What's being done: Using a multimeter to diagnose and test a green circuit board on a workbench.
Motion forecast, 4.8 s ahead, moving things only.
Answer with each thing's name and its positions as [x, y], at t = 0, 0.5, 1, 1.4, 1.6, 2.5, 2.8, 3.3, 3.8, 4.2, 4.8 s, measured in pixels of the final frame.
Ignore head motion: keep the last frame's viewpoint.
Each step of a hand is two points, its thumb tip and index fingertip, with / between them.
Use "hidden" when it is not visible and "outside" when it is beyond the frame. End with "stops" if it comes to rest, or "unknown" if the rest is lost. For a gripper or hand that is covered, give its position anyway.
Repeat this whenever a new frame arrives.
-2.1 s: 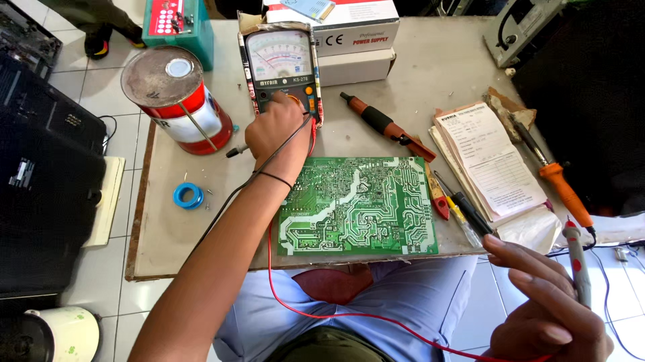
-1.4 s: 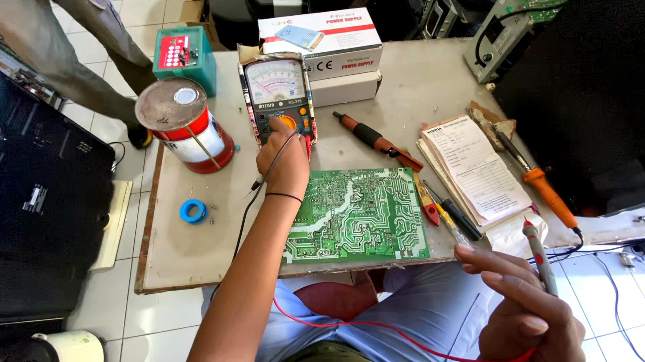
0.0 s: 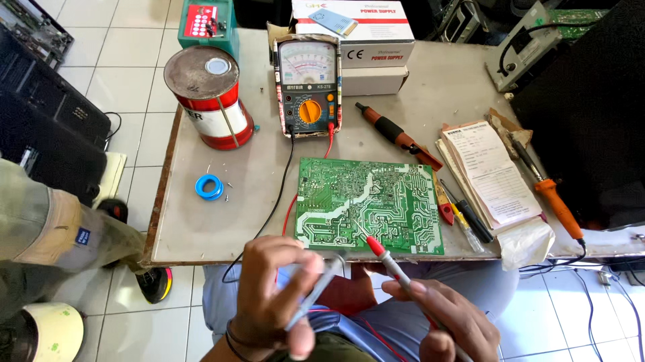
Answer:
red-tipped test probe with red lead: [405, 284] [385, 279] [392, 283] [385, 284] [402, 282] [383, 298] [382, 294] [386, 270] [376, 253] [391, 214] [387, 204]
black-tipped test probe with black lead: [316, 290] [291, 265] [281, 262] [297, 274] [298, 271] [282, 289] [281, 281] [297, 247] [295, 223] [302, 219] [303, 223]
left hand: [318, 360]/[337, 274] [257, 275]/[298, 256] [234, 275]/[285, 265] [301, 257]/[294, 249] [300, 253]/[325, 229] [324, 266]/[322, 258] [322, 256]/[321, 258] [329, 228]/[334, 230] [323, 208]/[327, 212] [324, 195]/[325, 186] [326, 196]/[329, 187]
right hand: [439, 308]/[411, 280] [402, 310]/[388, 272] [412, 311]/[392, 282] [381, 300]/[389, 289] [408, 296]/[401, 256] [387, 306]/[373, 288] [360, 308]/[376, 287] [375, 269]/[384, 274] [366, 251]/[369, 231] [377, 201]/[384, 203] [369, 194]/[375, 184]

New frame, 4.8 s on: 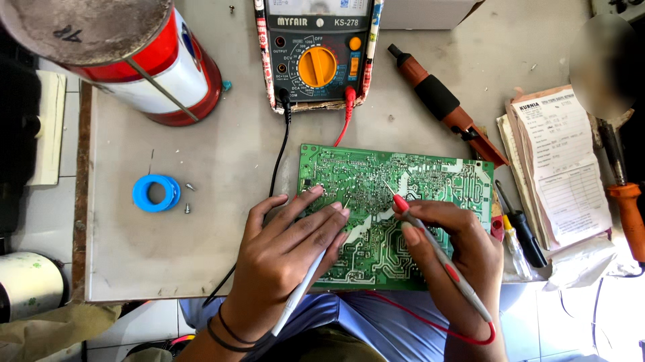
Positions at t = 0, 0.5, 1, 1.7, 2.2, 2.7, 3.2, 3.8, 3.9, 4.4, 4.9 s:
red-tipped test probe with red lead: [436, 252] [419, 240] [421, 244] [418, 244] stops
left hand: [343, 231]/[349, 218] [344, 238]/[349, 224] [343, 248]/[349, 228] stops
right hand: [408, 229]/[419, 214] [387, 218]/[389, 212] [387, 221]/[392, 217] [387, 223]/[390, 217] [383, 224]/[389, 220] [387, 222]/[392, 217] [385, 223]/[389, 221] [384, 223]/[389, 223] stops

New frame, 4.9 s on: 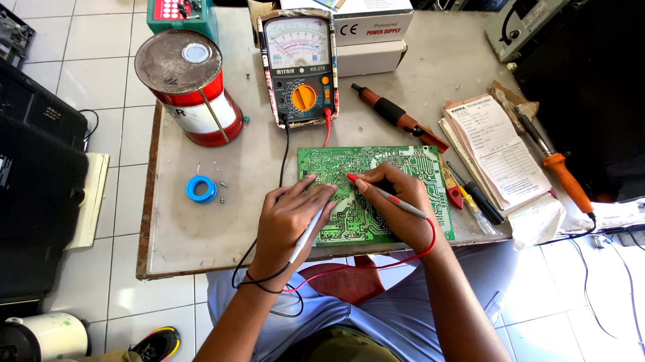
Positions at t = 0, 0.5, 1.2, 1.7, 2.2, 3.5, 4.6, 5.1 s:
red-tipped test probe with red lead: [384, 195] [385, 195] [383, 194] [405, 183] [462, 165] [488, 162] [391, 185] [393, 185]
black-tipped test probe with black lead: [306, 232] [307, 232] [308, 233] [307, 236] [305, 157] [288, 223] [304, 220] [303, 221]
left hand: [334, 202]/[339, 188] [333, 203]/[338, 188] [333, 203]/[338, 188] [334, 203]/[339, 184] [329, 121]/[339, 110] [305, 191]/[302, 200] [332, 199]/[326, 192] [330, 199]/[325, 193]
right hand: [359, 182]/[364, 186] [359, 182]/[363, 184] [356, 183]/[360, 184] [379, 168]/[372, 165] [448, 142]/[434, 143] [464, 154]/[456, 153] [362, 182]/[360, 177] [365, 183]/[362, 177]

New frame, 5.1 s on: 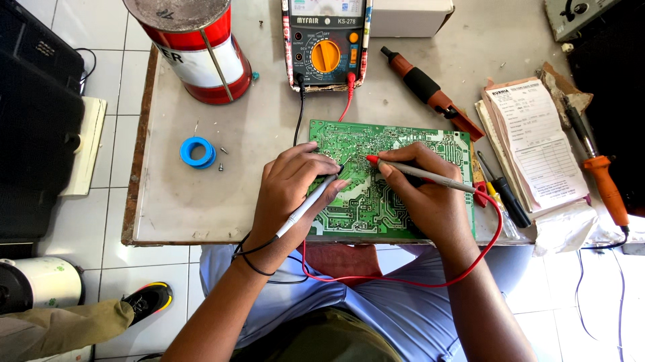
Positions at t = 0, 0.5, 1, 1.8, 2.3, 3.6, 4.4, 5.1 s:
green circuit board: [389, 180] [389, 180] [389, 180] [389, 180] [389, 180] [406, 186] [404, 184] [403, 189]
red-tipped test probe with red lead: [417, 173] [417, 176] [417, 176] [417, 176] [417, 177] [450, 219] [430, 226] [394, 231]
black-tipped test probe with black lead: [309, 202] [310, 202] [310, 203] [310, 202] [306, 208] [310, 215] [311, 213] [313, 211]
left hand: [343, 181]/[338, 173] [343, 181]/[338, 173] [343, 181]/[338, 173] [345, 185]/[340, 170] [347, 186]/[341, 171] [333, 191]/[332, 188] [335, 188]/[333, 186] [335, 179]/[336, 172]
right hand: [385, 166]/[382, 159] [385, 171]/[383, 165] [384, 171]/[384, 166] [385, 170]/[385, 164] [386, 171]/[386, 165] [413, 200]/[419, 191] [397, 206]/[400, 193] [368, 209]/[368, 194]

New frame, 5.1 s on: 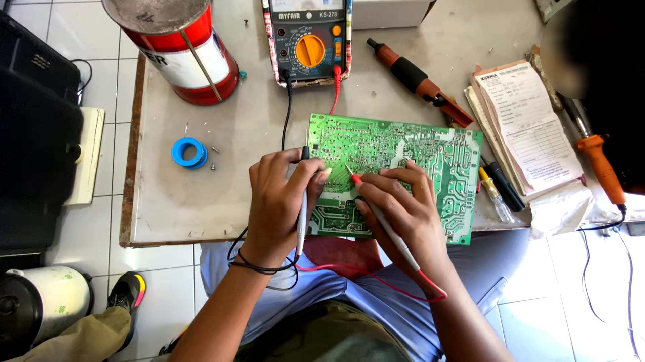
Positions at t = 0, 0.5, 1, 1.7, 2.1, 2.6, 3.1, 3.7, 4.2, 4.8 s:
green circuit board: [391, 178] [388, 189] [391, 189] [390, 188] [391, 188] [391, 191] [391, 191] [390, 191] [386, 187] [383, 156]
red-tipped test probe with red lead: [383, 220] [393, 242] [394, 244] [393, 242] [393, 244] [394, 247] [394, 248] [394, 247] [389, 232] [385, 193]
black-tipped test probe with black lead: [302, 204] [299, 231] [301, 240] [330, 233] [326, 242] [323, 248] [323, 245] [323, 245] [324, 227] [317, 188]
left hand: [323, 171]/[324, 165] [316, 201]/[318, 192] [318, 213]/[315, 190] [358, 198]/[352, 187] [352, 201]/[352, 194] [346, 205]/[347, 198] [347, 204]/[346, 197] [345, 202]/[347, 197] [346, 186]/[346, 182] [335, 148]/[335, 146]
right hand: [356, 200]/[356, 185] [366, 218]/[362, 203] [368, 223]/[361, 212] [367, 217]/[362, 206] [368, 218]/[361, 206] [367, 219]/[362, 208] [365, 218]/[362, 207] [365, 218]/[360, 207] [360, 204]/[358, 195] [356, 169]/[353, 158]

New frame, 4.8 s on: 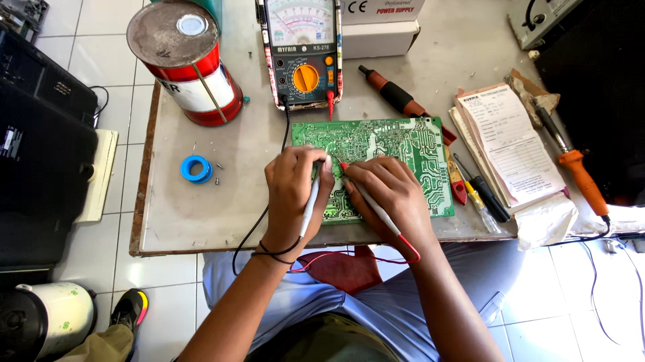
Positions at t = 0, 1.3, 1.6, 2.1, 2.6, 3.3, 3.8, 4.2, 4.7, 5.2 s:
green circuit board: [371, 170] [329, 118] [319, 109] [309, 115] [318, 111] [320, 116] [316, 113] [328, 114] [351, 107] [345, 85]
analog multimeter with orange dial: [303, 50] [303, 50] [303, 50] [303, 50] [303, 50] [303, 50] [303, 50] [307, 29] [356, 23] [351, 3]
red-tipped test probe with red lead: [372, 203] [431, 122] [413, 114] [418, 113] [397, 134] [396, 116] [393, 22] [362, 7] [416, 9] [463, 10]
black-tipped test probe with black lead: [311, 199] [231, 162] [229, 135] [243, 149] [242, 142] [235, 146] [230, 107] [227, 106] [251, 88] [251, 88]
left hand: [327, 163]/[327, 161] [243, 107]/[252, 98] [237, 92]/[251, 89] [247, 106]/[252, 84] [240, 97]/[248, 89] [228, 103]/[237, 91] [226, 71]/[238, 77] [252, 79]/[250, 72] [279, 58]/[281, 50] [255, 37]/[253, 18]
right hand: [346, 181]/[343, 171] [411, 105]/[418, 112] [393, 101]/[401, 101] [409, 96]/[413, 90] [387, 117]/[384, 107] [384, 104]/[382, 90] outside/[376, 8] [333, 19]/[359, 8] [385, 11]/[412, 3] outside

